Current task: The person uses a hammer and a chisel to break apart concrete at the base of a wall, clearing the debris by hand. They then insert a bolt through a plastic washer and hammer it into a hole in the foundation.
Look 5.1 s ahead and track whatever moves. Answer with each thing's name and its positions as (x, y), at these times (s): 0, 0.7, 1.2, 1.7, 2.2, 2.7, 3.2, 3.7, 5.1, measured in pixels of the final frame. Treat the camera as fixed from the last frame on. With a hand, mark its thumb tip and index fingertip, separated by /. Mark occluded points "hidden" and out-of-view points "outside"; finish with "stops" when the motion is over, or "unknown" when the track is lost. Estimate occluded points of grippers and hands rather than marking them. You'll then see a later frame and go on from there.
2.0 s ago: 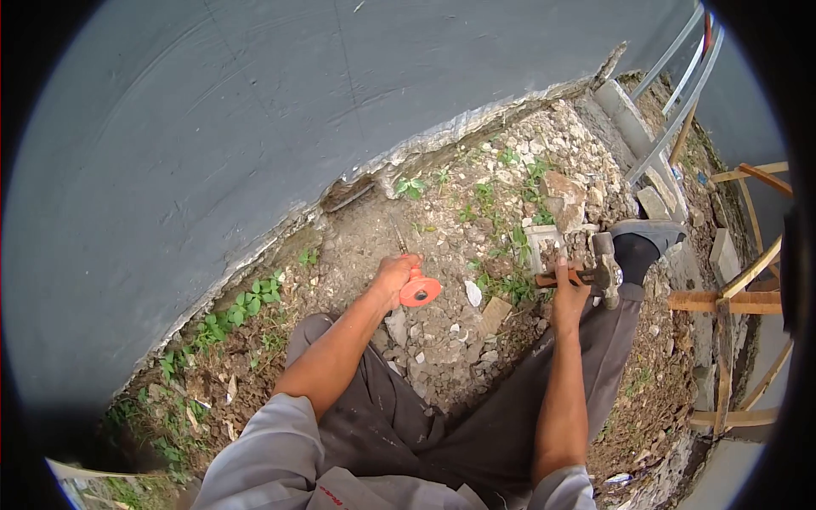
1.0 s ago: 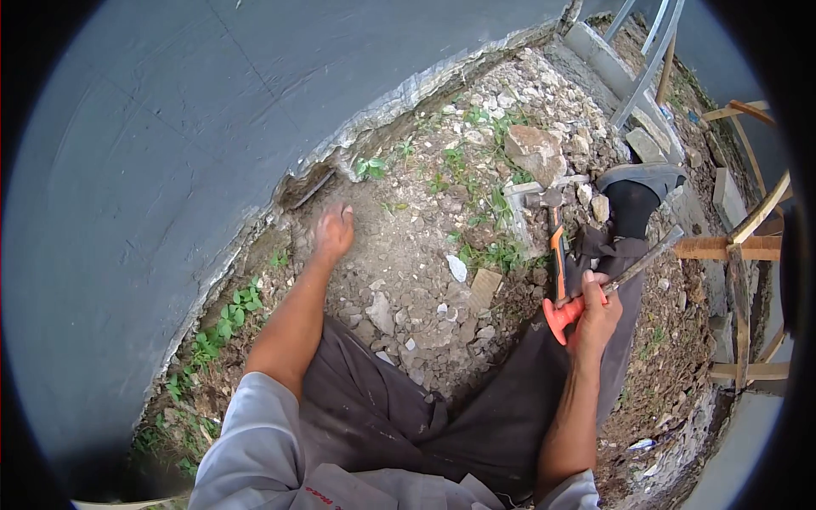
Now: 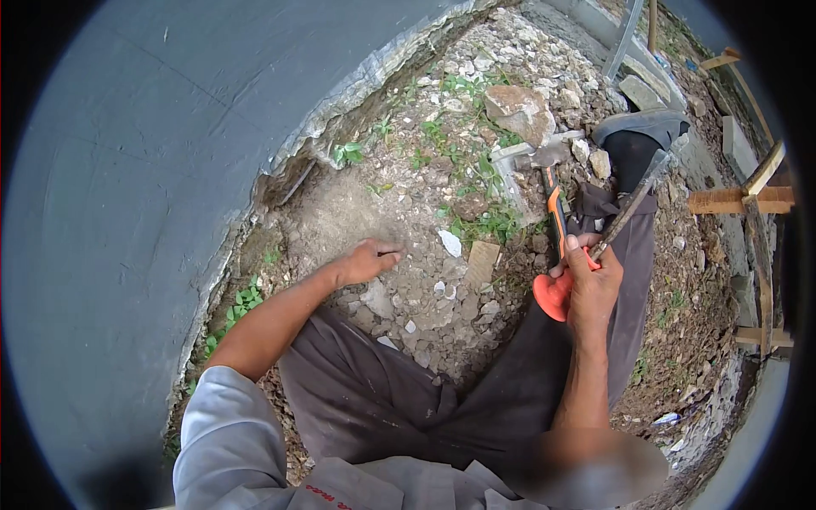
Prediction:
steel chisel with orange hand guard: (597, 250) (589, 249) (514, 265) (407, 281) (386, 255) (365, 250) (335, 233) (312, 218) (332, 211)
hammer with orange and black handle: (555, 200) (555, 200) (555, 200) (554, 205) (593, 176) (549, 147) (488, 282) (408, 300) (371, 270)
left hand: (387, 243)/(377, 227) (354, 209)/(338, 193) (426, 268)/(433, 260) (406, 261)/(412, 258) (381, 240)/(388, 244) (362, 231)/(362, 240) (324, 221)/(332, 224) (298, 210)/(304, 212) (314, 198)/(321, 201)
right hand: (572, 238)/(574, 247) (560, 240)/(566, 250) (498, 275)/(507, 267) (548, 254)/(569, 236) (557, 208)/(561, 223) (512, 143)/(519, 150) (448, 292)/(458, 300) (348, 325)/(375, 333) (353, 292)/(365, 305)

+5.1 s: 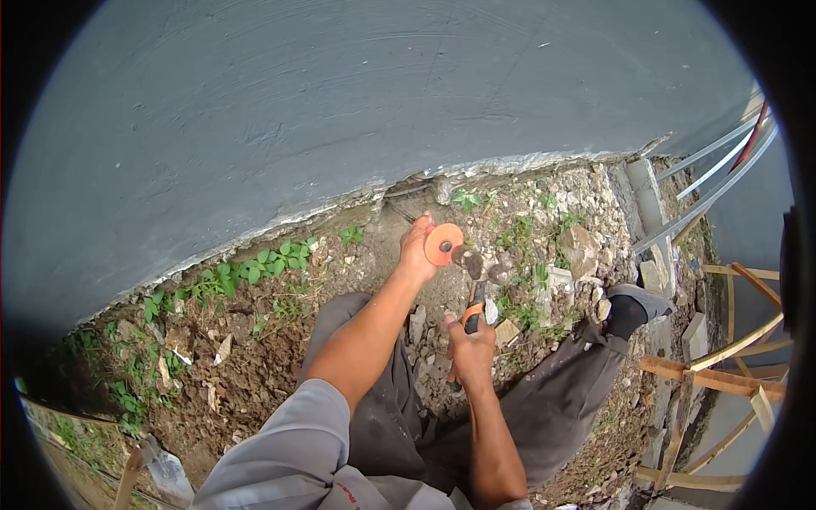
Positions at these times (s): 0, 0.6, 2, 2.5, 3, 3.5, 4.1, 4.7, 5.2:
steel chisel with orange hand guard: (432, 236) (429, 229) (421, 238) (419, 233) (421, 220) (424, 209) (431, 199) stops
hammer with orange and black handle: (476, 306) (488, 291) (520, 355) (523, 345) (462, 274) (531, 289) (596, 310) (601, 300) (703, 288)
left hand: (425, 215)/(429, 222) (417, 210)/(425, 217) (421, 220)/(422, 225) (417, 216)/(419, 219) (413, 199)/(427, 196) (409, 196)/(425, 192) stops
right hand: (453, 315)/(459, 329) (466, 305)/(473, 319) (491, 345)/(495, 358) (490, 329)/(494, 339) (450, 284)/(458, 297) (503, 265)/(497, 287) (547, 255)/(544, 273) (533, 255)/(536, 271) (646, 222)/(641, 247)

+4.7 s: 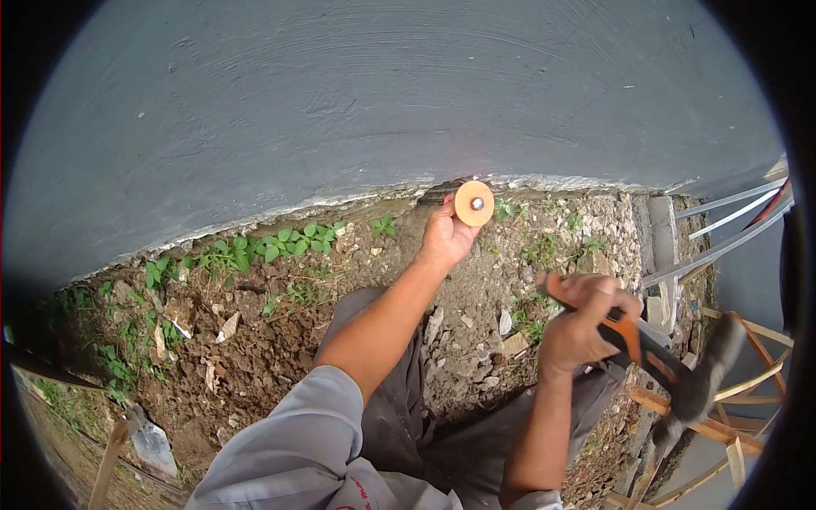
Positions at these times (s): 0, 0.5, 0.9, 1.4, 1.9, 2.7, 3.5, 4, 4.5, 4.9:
steel chisel with orange hand guard: (468, 203) (467, 203) (463, 202) (467, 216) (483, 281) (450, 247) (446, 238) (466, 275) (463, 235) (466, 232)
hammer with orange and black handle: (637, 344) (723, 355) (567, 282) (495, 294) (530, 355) (490, 323) (598, 394) (504, 366) (587, 362) (632, 400)
left hand: (455, 197)/(461, 190) (454, 198)/(463, 190) (451, 198)/(464, 189) (459, 202)/(465, 198) (488, 273)/(490, 276) (445, 233)/(453, 233) (437, 221)/(448, 221) (473, 264)/(473, 266) (462, 220)/(465, 224) (461, 215)/(467, 220)
right hand: (584, 290)/(583, 305) (696, 291)/(686, 310) (530, 307)/(537, 315) (471, 321)/(479, 329) (498, 377)/(505, 379) (475, 328)/(480, 342) (558, 330)/(556, 341) (484, 369)/(487, 380) (557, 363)/(557, 371) (648, 379)/(616, 374)

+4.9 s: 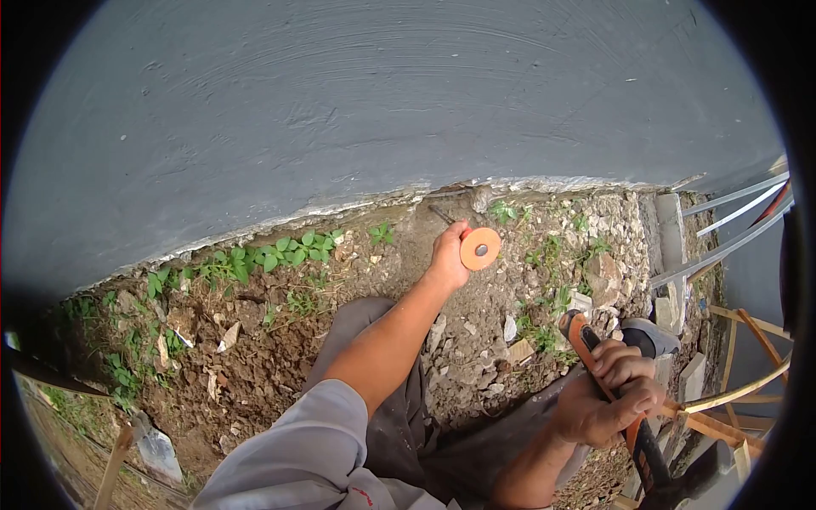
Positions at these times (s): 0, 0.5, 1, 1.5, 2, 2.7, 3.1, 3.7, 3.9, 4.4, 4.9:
steel chisel with orange hand guard: (467, 237) (465, 223) (469, 212) (464, 214) (467, 212) (465, 221) (467, 213) (467, 213) (466, 220) (465, 214) (469, 253)
hammer with orange and black handle: (634, 421) (630, 327) (536, 305) (503, 287) (499, 278) (514, 283) (741, 384) (750, 383) (500, 281) (667, 366) (508, 360)
left hand: (462, 220)/(468, 225) (452, 210)/(467, 210) (451, 201)/(470, 201) (446, 205)/(468, 203) (444, 201)/(465, 198) (449, 210)/(470, 209) (447, 200)/(472, 198) (446, 199)/(471, 198) (448, 200)/(470, 199) (446, 200)/(470, 200) (472, 241)/(484, 247)
right hand: (652, 399)/(619, 392) (593, 315)/(584, 326) (507, 317)/(514, 330) (470, 308)/(479, 316) (508, 309)/(510, 320) (485, 313)/(494, 320) (723, 306)/(704, 332) (726, 297)/(708, 329) (479, 317)/(489, 322) (613, 300)/(611, 316) (482, 388)/(489, 392)

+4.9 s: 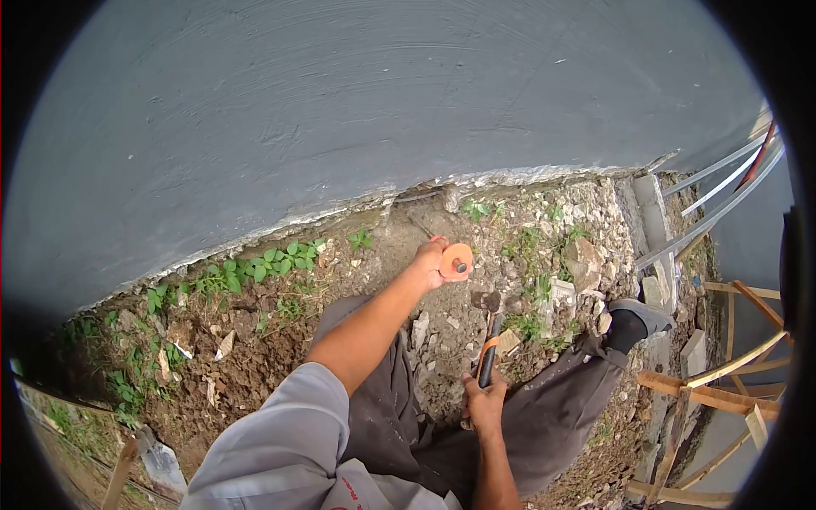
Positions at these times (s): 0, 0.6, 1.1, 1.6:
hammer with orange and black handle: (490, 347) (528, 355) (472, 321) (455, 328)
left hand: (446, 238)/(458, 244) (433, 237)/(447, 241) (427, 236)/(437, 238) (439, 251)/(439, 252)
right hand: (466, 376)/(474, 380) (506, 358)/(509, 367) (454, 335)/(461, 344) (439, 352)/(447, 364)

